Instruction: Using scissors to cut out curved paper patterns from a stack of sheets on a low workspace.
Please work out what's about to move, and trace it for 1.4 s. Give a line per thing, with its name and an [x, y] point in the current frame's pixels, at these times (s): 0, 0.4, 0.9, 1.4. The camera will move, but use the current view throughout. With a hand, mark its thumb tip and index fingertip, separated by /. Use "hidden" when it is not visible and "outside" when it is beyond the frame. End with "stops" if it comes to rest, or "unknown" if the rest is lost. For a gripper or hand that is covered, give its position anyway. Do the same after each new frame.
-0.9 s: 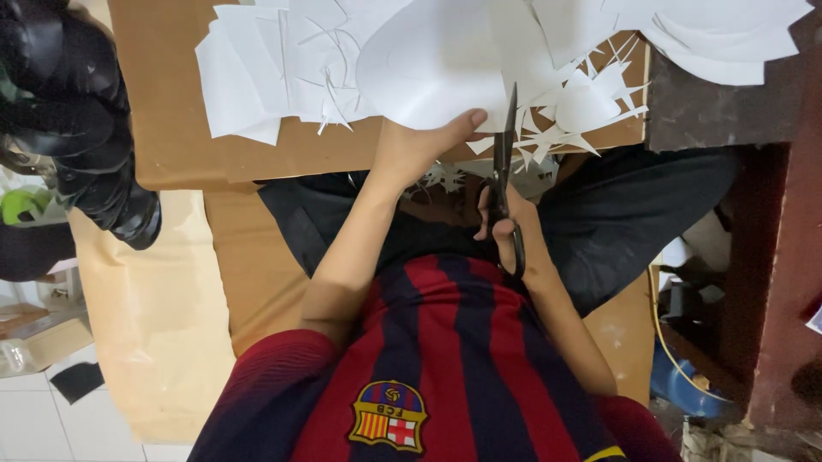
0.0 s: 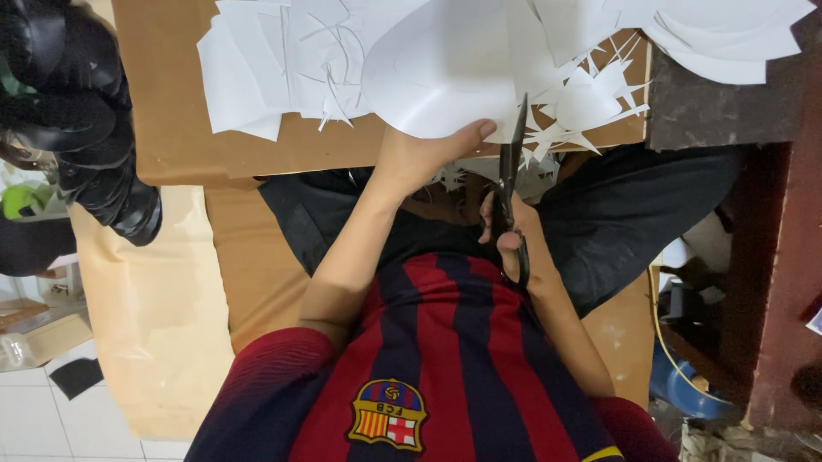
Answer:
left hand: [492, 135]/[462, 96] [491, 136]/[459, 94] [487, 137]/[458, 89] [479, 136]/[469, 114]

